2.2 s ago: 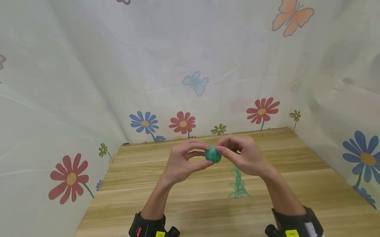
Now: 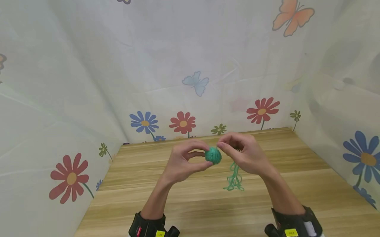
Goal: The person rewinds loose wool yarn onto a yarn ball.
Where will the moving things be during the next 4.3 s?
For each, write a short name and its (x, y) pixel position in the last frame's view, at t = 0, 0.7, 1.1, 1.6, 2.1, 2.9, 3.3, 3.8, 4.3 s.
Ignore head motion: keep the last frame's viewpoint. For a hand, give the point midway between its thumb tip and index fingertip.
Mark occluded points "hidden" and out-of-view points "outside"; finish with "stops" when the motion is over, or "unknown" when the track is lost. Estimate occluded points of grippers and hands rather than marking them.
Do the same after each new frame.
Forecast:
green yarn ball: (213, 156) (212, 159) (206, 147) (207, 148) (213, 159) (207, 152) (203, 144) (208, 151) (213, 158)
left hand: (212, 157) (210, 159) (204, 150) (208, 151) (211, 160) (206, 153) (203, 146) (209, 153) (211, 159)
right hand: (220, 147) (213, 147) (211, 159) (216, 157) (218, 151) (213, 152) (210, 162) (216, 154) (217, 149)

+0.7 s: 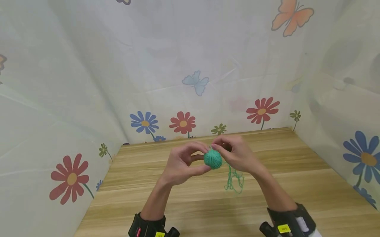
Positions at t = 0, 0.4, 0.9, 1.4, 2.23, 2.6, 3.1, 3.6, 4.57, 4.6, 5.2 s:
green yarn ball: (213, 159) (206, 147) (208, 148) (213, 159) (208, 151) (204, 143) (208, 150) (214, 158) (206, 147) (205, 145) (207, 148)
left hand: (211, 159) (205, 149) (208, 151) (212, 160) (207, 153) (203, 145) (209, 153) (212, 159) (205, 149) (205, 148) (208, 150)
right hand: (214, 147) (211, 158) (217, 157) (219, 151) (214, 152) (211, 162) (217, 154) (217, 149) (211, 160) (211, 161) (218, 156)

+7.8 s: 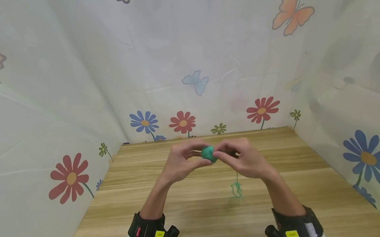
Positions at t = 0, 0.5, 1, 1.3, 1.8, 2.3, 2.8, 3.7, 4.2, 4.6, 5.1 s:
green yarn ball: (209, 154) (213, 157) (212, 154) (205, 144) (207, 147) (214, 158) (213, 157) (206, 146) (211, 155) (215, 162) (210, 153)
left hand: (212, 154) (214, 157) (211, 153) (205, 145) (208, 149) (212, 157) (212, 157) (206, 147) (212, 156) (213, 162) (209, 153)
right hand: (216, 156) (218, 144) (213, 150) (211, 161) (217, 155) (218, 148) (217, 143) (216, 157) (218, 151) (218, 145) (214, 152)

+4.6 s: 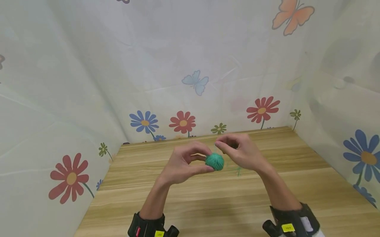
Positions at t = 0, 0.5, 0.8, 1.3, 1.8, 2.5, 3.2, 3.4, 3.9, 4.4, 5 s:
green yarn ball: (215, 162) (210, 153) (203, 143) (207, 148) (213, 159) (206, 147) (211, 156) (213, 160) (213, 159) (205, 145) (210, 152)
left hand: (213, 161) (209, 153) (204, 144) (208, 150) (212, 160) (206, 148) (211, 156) (212, 160) (210, 158) (204, 146) (211, 154)
right hand: (218, 145) (214, 152) (211, 161) (219, 153) (217, 150) (213, 160) (220, 152) (219, 152) (214, 148) (212, 162) (220, 154)

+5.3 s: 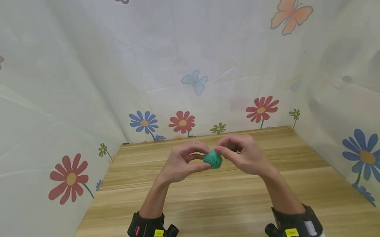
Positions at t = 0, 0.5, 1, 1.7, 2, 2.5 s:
green yarn ball: (213, 159) (213, 159) (209, 151) (203, 141) (202, 141) (201, 146)
left hand: (211, 159) (211, 159) (207, 152) (204, 145) stops
right hand: (219, 151) (216, 149) (212, 151) (208, 149) (205, 143) (204, 145)

